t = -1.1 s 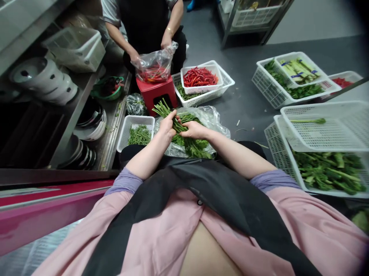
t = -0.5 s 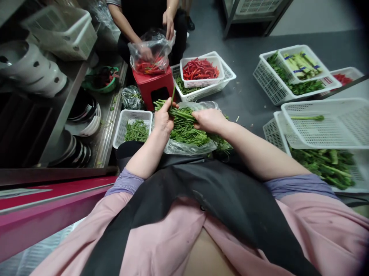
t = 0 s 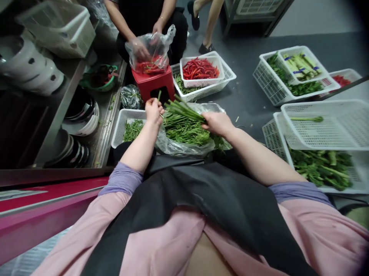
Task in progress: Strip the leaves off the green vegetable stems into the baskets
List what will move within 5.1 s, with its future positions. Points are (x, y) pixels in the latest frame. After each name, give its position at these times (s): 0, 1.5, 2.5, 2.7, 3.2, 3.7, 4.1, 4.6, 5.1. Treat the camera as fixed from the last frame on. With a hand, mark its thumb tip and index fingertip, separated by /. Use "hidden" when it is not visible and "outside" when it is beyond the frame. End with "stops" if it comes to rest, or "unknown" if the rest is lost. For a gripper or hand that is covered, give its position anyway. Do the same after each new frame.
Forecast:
bunch of leafy green stems: (201, 120) (197, 141) (205, 155) (206, 154) stops
handful of leafy green stems: (183, 130) (183, 130) (183, 130) (185, 133) (189, 127) (188, 135) (185, 136) (184, 139) (185, 140)
left hand: (161, 101)/(162, 102) (176, 148)/(176, 144) (173, 151)/(170, 147) (175, 144)/(174, 141) (176, 131)/(173, 129) (172, 144)/(174, 137) (171, 140)/(171, 136) (172, 146)/(172, 136) (174, 146)/(174, 136)
right hand: (203, 124)/(203, 120) (199, 145)/(198, 143) (196, 159)/(195, 161) (196, 159)/(195, 161) (195, 159)/(195, 162) (195, 159)/(195, 161) (194, 162)/(194, 164) stops

